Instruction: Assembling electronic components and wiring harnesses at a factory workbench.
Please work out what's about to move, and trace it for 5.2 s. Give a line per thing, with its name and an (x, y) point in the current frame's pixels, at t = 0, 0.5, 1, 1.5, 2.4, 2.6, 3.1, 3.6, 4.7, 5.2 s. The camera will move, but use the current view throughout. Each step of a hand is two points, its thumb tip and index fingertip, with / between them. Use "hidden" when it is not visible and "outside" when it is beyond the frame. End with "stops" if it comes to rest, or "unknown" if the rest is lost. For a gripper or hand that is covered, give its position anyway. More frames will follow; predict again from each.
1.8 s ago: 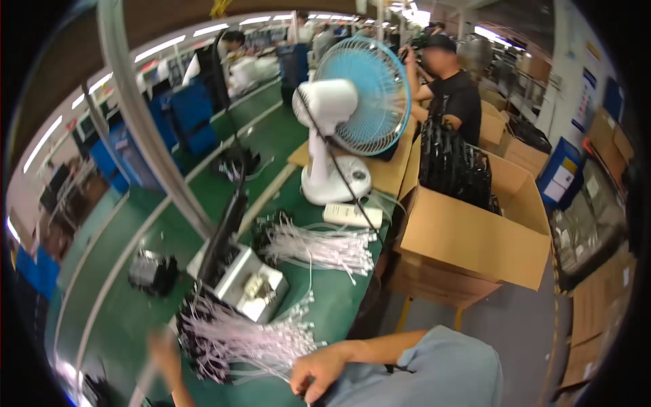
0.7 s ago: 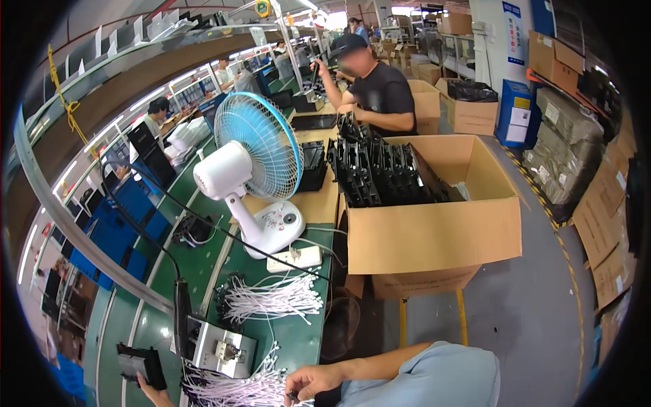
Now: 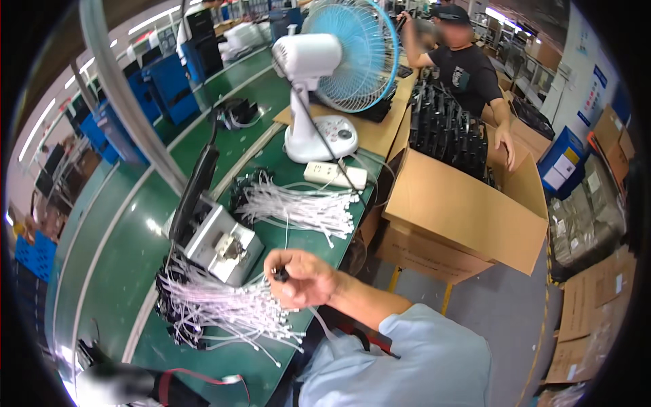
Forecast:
black plastic housing assembly: (168, 391) (208, 366) (205, 350) (221, 356) (236, 357) (220, 358) stops
black switch with white wire: (280, 274) (211, 270) (208, 274) (192, 310) (198, 343) (197, 343) (197, 337) (194, 335) (184, 346) hidden
green circuit board with ribbon cable: hidden hidden hidden hidden hidden hidden (122, 359) hidden (184, 356) (179, 356)
left hand: outside/(129, 376) (210, 399)/(176, 364) (206, 386)/(174, 352) (220, 390)/(194, 358) (234, 393)/(193, 356) (128, 363)/(125, 358) (124, 364)/(121, 359) unknown
right hand: (292, 265)/(264, 271) (214, 260)/(197, 262) (211, 266)/(200, 269) (202, 316)/(185, 299) (209, 348)/(193, 338) (208, 350)/(192, 338) (205, 343)/(191, 331) (204, 341)/(192, 329) (194, 348)/(181, 337) (203, 163)/(214, 169)

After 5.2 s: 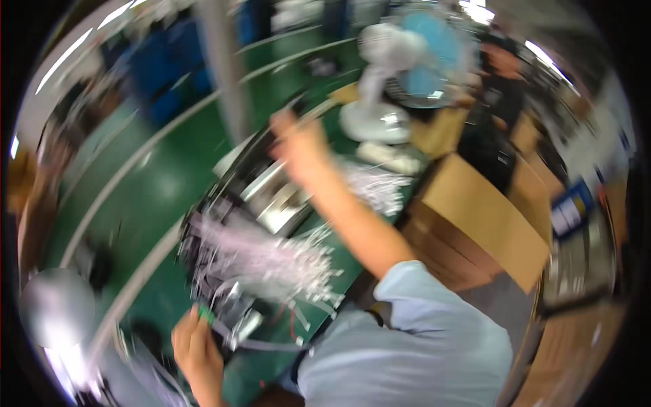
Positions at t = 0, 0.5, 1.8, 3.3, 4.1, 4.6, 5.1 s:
black electric screwdriver: (267, 144) (335, 121) (297, 155) (129, 313) (253, 131) (269, 135) (269, 135)
green circuit board with ribbon cable: (204, 313) (205, 302) (203, 305) (214, 305) (202, 311) (190, 309) (197, 303)
left hand: (203, 330)/(203, 322) (198, 319)/(200, 308) (202, 321)/(201, 312) (218, 328)/(212, 311) (196, 327)/(176, 297) (187, 324)/(159, 298) (236, 338)/(172, 277)
right hand: (280, 114)/(283, 124) (385, 74)/(320, 80) (340, 108)/(289, 116) (157, 181)/(113, 246) (265, 87)/(262, 100) (230, 224)/(227, 195) (268, 351)/(248, 294)

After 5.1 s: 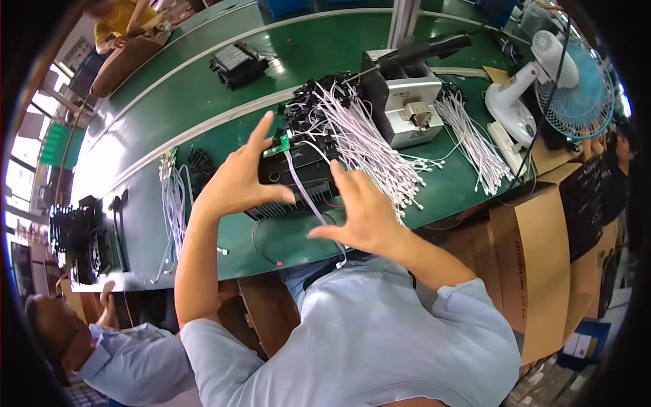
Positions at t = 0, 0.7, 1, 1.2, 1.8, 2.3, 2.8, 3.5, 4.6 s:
black plastic housing assembly: (298, 183) (245, 74) outside (315, 7) (394, 22) stops
black plastic housing assembly: (239, 65) (239, 65) (239, 65) (239, 65) (243, 63) (149, 128) (261, 204) (299, 202) (323, 204)
black switch with white wire: hidden hidden hidden hidden hidden (335, 78) (313, 48) (295, 163) hidden
green circuit board with ribbon cable: (279, 147) (200, 25) hidden hidden hidden hidden hidden hidden hidden
left hand: (294, 200)/(268, 113) (207, 122)/outside (187, 68)/(167, 58) (224, 85)/(216, 89) (243, 57)/(236, 60) (125, 176)/(137, 153) (240, 248)/(243, 179) (279, 233)/(290, 182) (301, 236)/(306, 168)
right hand: (314, 231)/(336, 163) (315, 117)/(263, 31) outside (325, 21)/outside (316, 62)/(329, 54) (345, 76)/(341, 76) (318, 47)/(312, 45) (304, 173)/(298, 152) (319, 181)/(310, 165)

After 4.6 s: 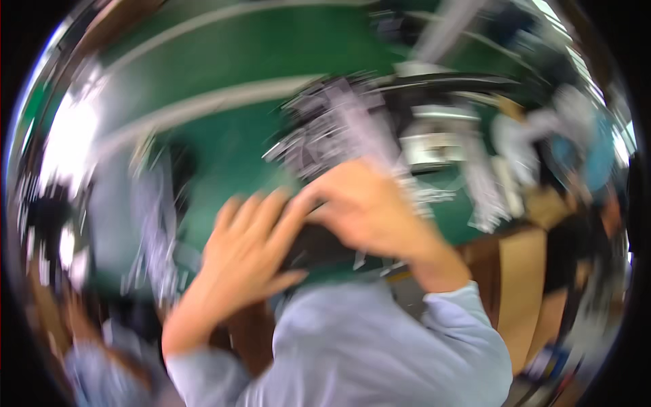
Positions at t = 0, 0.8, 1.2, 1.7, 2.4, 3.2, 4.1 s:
black plastic housing assembly: (320, 242) (306, 231) (295, 239) (291, 230) (312, 238) (288, 218) (288, 218)
black switch with white wire: hidden (283, 187) (282, 195) (279, 190) (309, 195) (319, 187) (297, 185)
left hand: (291, 270)/(302, 198) (269, 268)/(273, 191) (271, 272)/(276, 198) (270, 270)/(272, 194) (294, 271)/(295, 195) (119, 157)/(120, 148) unknown
right hand: (317, 216)/(308, 197) (277, 209)/(279, 184) (276, 217)/(274, 191) (276, 212)/(274, 185) (311, 207)/(308, 185) (318, 200)/(318, 175) (306, 196)/(295, 171)

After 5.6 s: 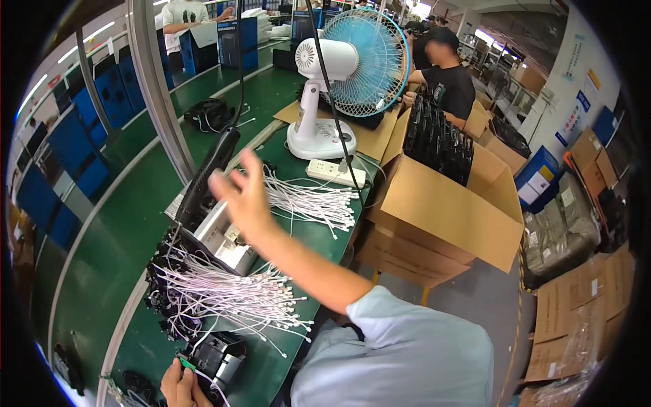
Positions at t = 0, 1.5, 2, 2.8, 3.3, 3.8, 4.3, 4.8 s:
black electric screwdriver: (207, 178) (251, 167) (208, 167) (73, 255) (105, 346) (111, 340) (110, 341) (191, 149)
green circuit board with ribbon cable: (186, 363) (179, 357) (172, 354) (182, 348) (190, 356) (196, 358) (199, 360) (187, 358)
left hand: (191, 377)/(188, 369) (183, 371)/(178, 363) (177, 366)/(172, 358) (187, 363)/(183, 358) (198, 369)/(192, 363) (204, 375)/(197, 365) (207, 375)/(201, 367) (191, 369)/(177, 355)
right hand: (209, 182)/(242, 154) (284, 139)/(231, 139) (210, 171)/(199, 184) (43, 230)/(74, 247) (66, 270)/(81, 311) (68, 254)/(77, 337) (63, 243)/(74, 368) (203, 96)/(191, 117)

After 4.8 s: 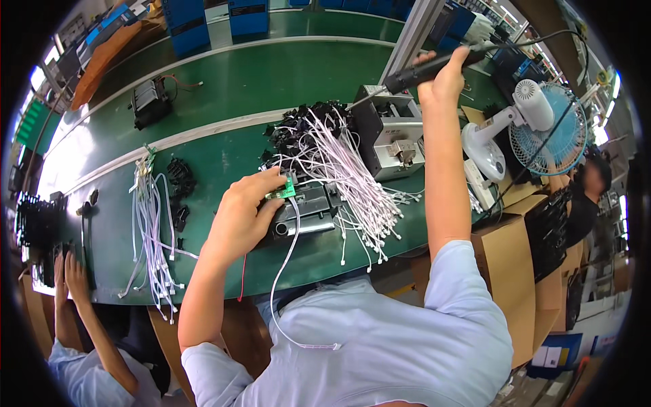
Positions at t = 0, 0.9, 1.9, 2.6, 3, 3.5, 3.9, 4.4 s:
black plastic housing assembly: (298, 210) (289, 220) (284, 214) (286, 221) (263, 19) (292, 62) (311, 60) (311, 60)
black electric screwdriver: (429, 69) (421, 97) stops
green circuit board with ribbon cable: (286, 189) (295, 179) (294, 169) hidden hidden hidden hidden hidden
left hand: (277, 200)/(280, 179) (287, 190)/(281, 159) (285, 179)/(280, 130) (251, 253)/(280, 155) (154, 168)/(153, 158) (185, 247)/(178, 242) (162, 247)/(159, 248) (200, 223)/(199, 216)
right hand: (466, 51)/(442, 52) (361, 175)/(357, 174) (350, 199)/(346, 188) (334, 247)/(307, 171) (281, 28)/outside (301, 70)/(298, 56) (318, 224)/(312, 210) (443, 145)/(445, 147)

